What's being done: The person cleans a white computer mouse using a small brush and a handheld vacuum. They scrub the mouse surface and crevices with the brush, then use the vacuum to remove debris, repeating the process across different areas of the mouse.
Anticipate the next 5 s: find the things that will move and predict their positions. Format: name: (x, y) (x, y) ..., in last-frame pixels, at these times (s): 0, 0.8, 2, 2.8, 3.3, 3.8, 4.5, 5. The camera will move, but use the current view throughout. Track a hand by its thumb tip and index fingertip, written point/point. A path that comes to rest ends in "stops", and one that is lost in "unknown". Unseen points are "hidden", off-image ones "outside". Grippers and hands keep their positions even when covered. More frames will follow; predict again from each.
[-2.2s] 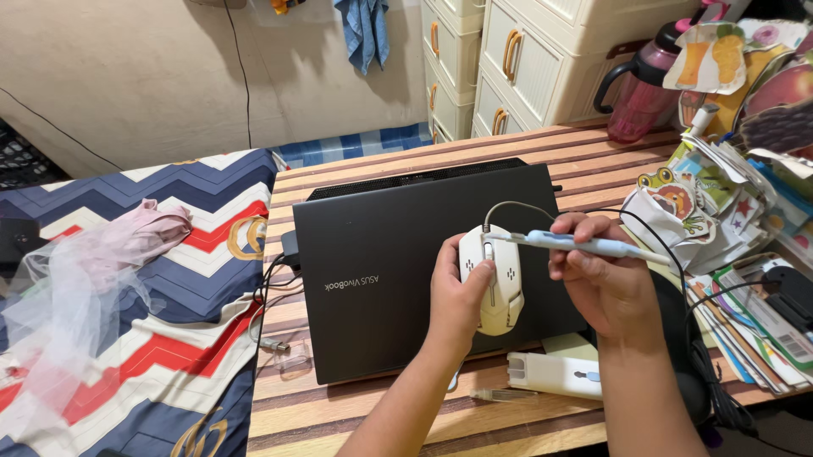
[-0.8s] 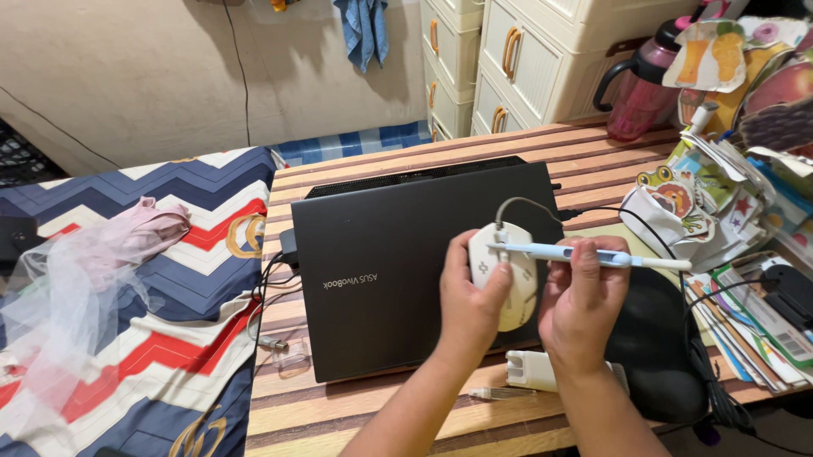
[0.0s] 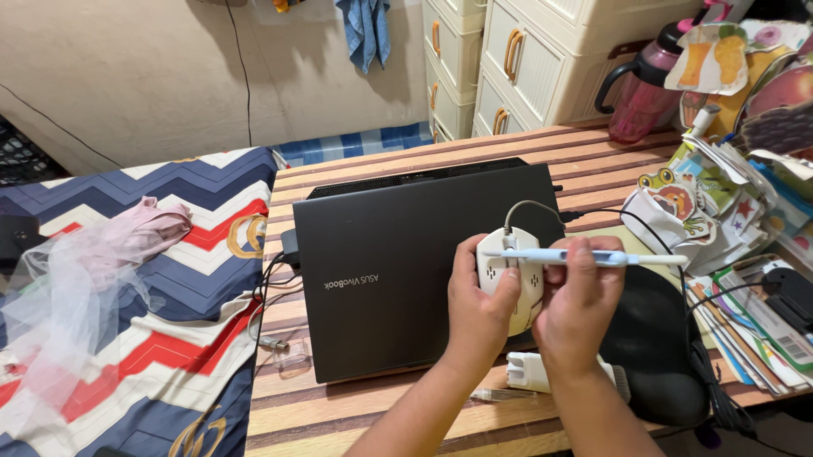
white wired computer mouse: (511, 281) (511, 281) (518, 284) (512, 282) (508, 279) (501, 259) (509, 249) (508, 249)
light blue and white pen-style cleaning brush: (584, 256) (586, 256) (598, 251) (594, 264) (582, 256) (568, 237) (581, 233) (579, 232)
left hand: (513, 270)/(497, 241) (513, 270)/(495, 241) (519, 278)/(503, 242) (514, 270)/(498, 242) (509, 267)/(494, 242) (504, 246)/(492, 221) (513, 236)/(498, 221) (514, 237)/(499, 222)
right hand: (581, 243)/(580, 254) (576, 239)/(581, 253) (613, 240)/(594, 236) (573, 247)/(574, 259) (565, 241)/(566, 253) (547, 221)/(548, 232) (564, 217)/(564, 226) (558, 219)/(558, 227)

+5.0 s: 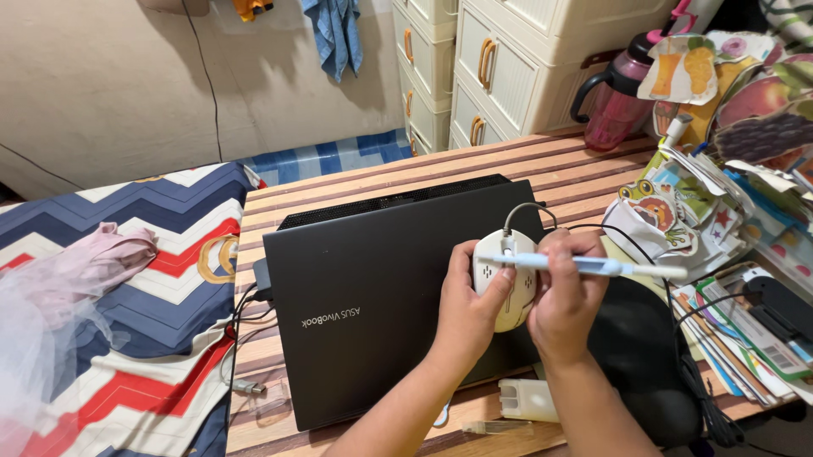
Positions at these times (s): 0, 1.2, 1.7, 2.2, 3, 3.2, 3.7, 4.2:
light blue and white pen-style cleaning brush: (582, 264) (587, 263) (591, 260) (594, 262) stops
left hand: (512, 268)/(493, 250) (507, 280)/(498, 259) stops
right hand: (559, 249)/(559, 257) (575, 247)/(572, 257) (581, 244)/(577, 253) (583, 245)/(579, 256) (584, 247)/(586, 263) (574, 249)/(579, 260) (573, 248)/(578, 262) (569, 255)/(571, 263)

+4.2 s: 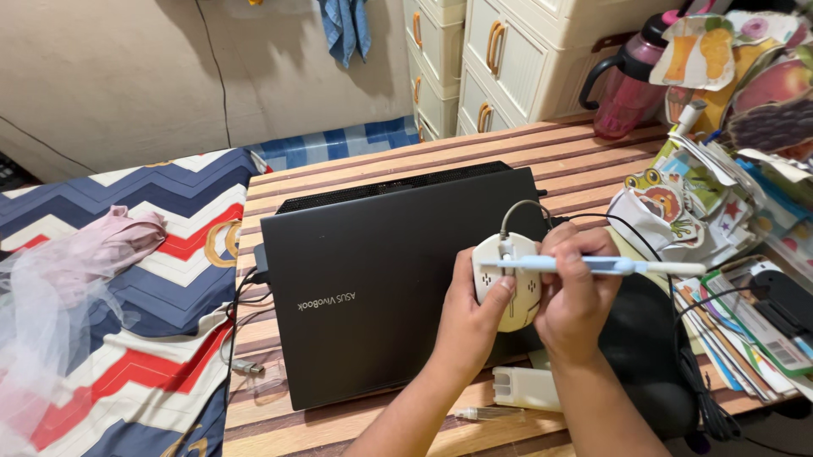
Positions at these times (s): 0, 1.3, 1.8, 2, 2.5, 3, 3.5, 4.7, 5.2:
light blue and white pen-style cleaning brush: (589, 265) (595, 266) (599, 268) (601, 270) stops
left hand: (511, 277)/(499, 256) (514, 276)/(502, 265) (519, 280)/(503, 267) (522, 281)/(506, 267) (519, 282)/(504, 266) (521, 283)/(504, 265) (521, 287)/(502, 269) stops
right hand: (563, 252)/(566, 260) (567, 251)/(576, 264) (575, 251)/(579, 267) (575, 248)/(579, 274) (578, 250)/(583, 269) (589, 254)/(587, 267) (580, 250)/(580, 269) (587, 251)/(582, 279) (591, 253)/(587, 272)

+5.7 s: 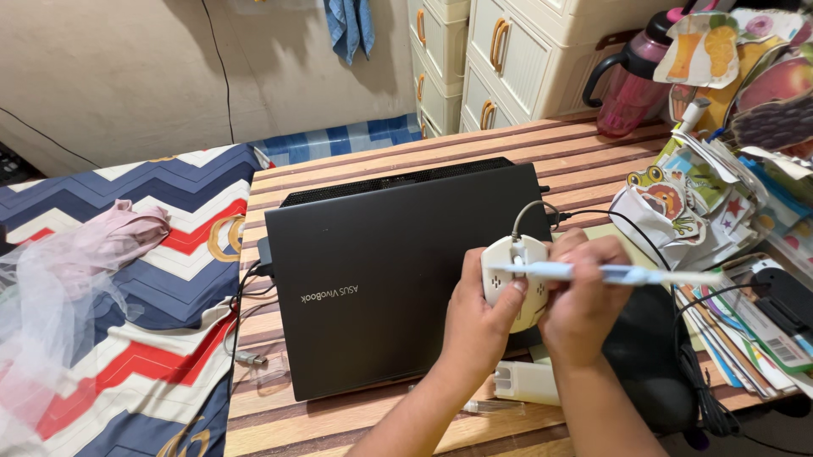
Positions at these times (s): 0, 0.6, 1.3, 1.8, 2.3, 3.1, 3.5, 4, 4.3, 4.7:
light blue and white pen-style cleaning brush: (603, 273) (604, 268) (603, 271) (659, 203) (619, 272) (590, 271) (584, 269) (590, 289) (594, 287) (598, 284)
left hand: (521, 280)/(503, 262) (520, 280)/(502, 262) (521, 277)/(506, 263) (513, 267)/(504, 253) (508, 261)/(499, 255) (511, 265)/(496, 261) stops
right hand: (579, 251)/(578, 266) (582, 247)/(578, 266) (579, 250)/(574, 270) (652, 191)/(635, 192) (622, 261)/(611, 263) (599, 258)/(584, 266) (599, 257)/(580, 264) (572, 273)/(579, 281) (569, 273)/(578, 281) (581, 267)/(587, 273)

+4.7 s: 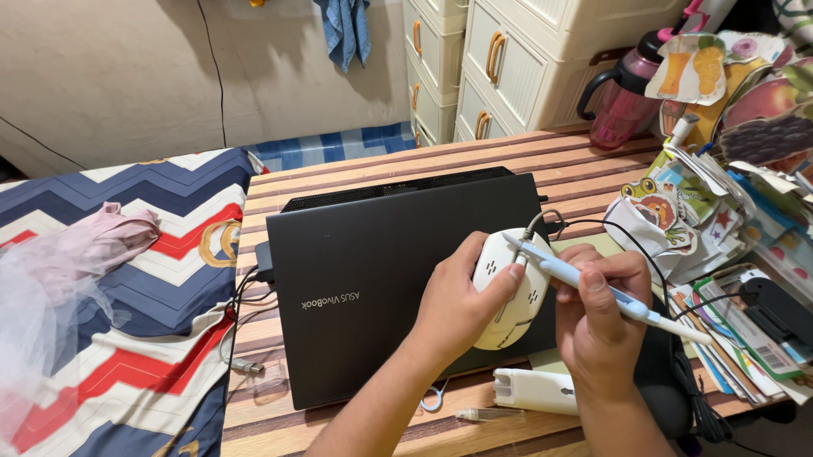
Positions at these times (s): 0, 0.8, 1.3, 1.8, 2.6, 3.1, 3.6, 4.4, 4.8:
white wired computer mouse: (509, 288) (512, 289) (512, 285) (505, 284) (507, 284) (507, 287) (499, 271) stops
light blue and white pen-style cleaning brush: (601, 291) (607, 301) (683, 261) (650, 235) (590, 196) (597, 204) (611, 198) (608, 228) (608, 232)
left hand: (519, 271)/(502, 265) (519, 278)/(506, 262) (517, 277)/(499, 258) (513, 267)/(494, 260) (515, 268)/(497, 258) (514, 269)/(497, 260) (506, 255)/(491, 241) (512, 266)/(489, 245) (510, 263)/(486, 243)
right hand: (585, 274)/(590, 280) (583, 282)/(593, 289) (660, 268)/(640, 258) (554, 253)/(557, 235) (538, 247)/(539, 231) (538, 255)/(538, 240) (603, 231)/(591, 218) (590, 240)/(596, 220) (587, 240)/(591, 218)

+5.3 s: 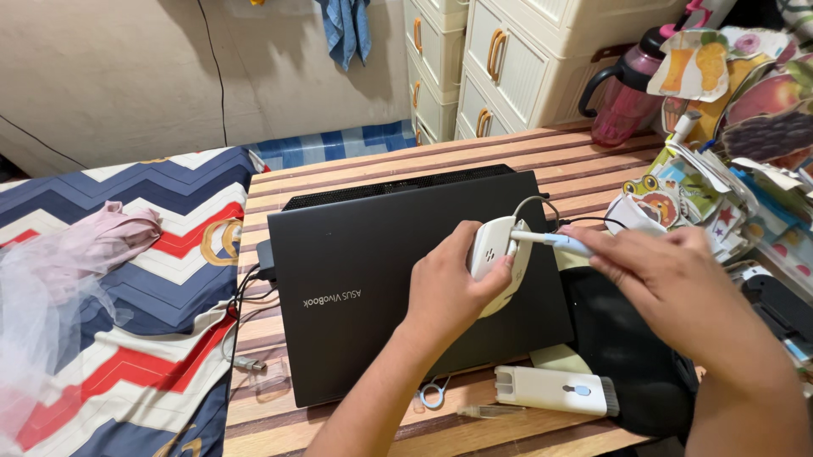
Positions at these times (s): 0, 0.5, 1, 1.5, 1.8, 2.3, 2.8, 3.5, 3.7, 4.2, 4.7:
white wired computer mouse: (499, 265) (506, 275) (514, 289) (513, 296) (509, 295) (509, 287) (493, 270) (498, 267) (500, 268) (494, 267) (491, 262)
light blue and white pen-style cleaning brush: (597, 251) (601, 303) (614, 170) (615, 169) (592, 189) (600, 213) (582, 289) (558, 321) (549, 317) (550, 324) (543, 363)
left hand: (508, 259)/(485, 236) (517, 265)/(493, 244) (521, 277)/(509, 262) (518, 280)/(515, 260) (517, 277)/(516, 259) (518, 273)/(505, 252) (498, 245)/(488, 233) (505, 256)/(482, 231) (509, 257)/(484, 232) (470, 232)/(479, 234) (459, 229)/(475, 230)
right hand: (595, 270)/(580, 242) (619, 293)/(580, 285) (602, 183)/(594, 174) (623, 177)/(597, 165) (586, 205)/(572, 191) (570, 224)/(570, 206) (554, 281)/(565, 285) (537, 314)/(537, 311) (535, 316)/(532, 307) (535, 324)/(534, 318) (523, 350)/(525, 346)

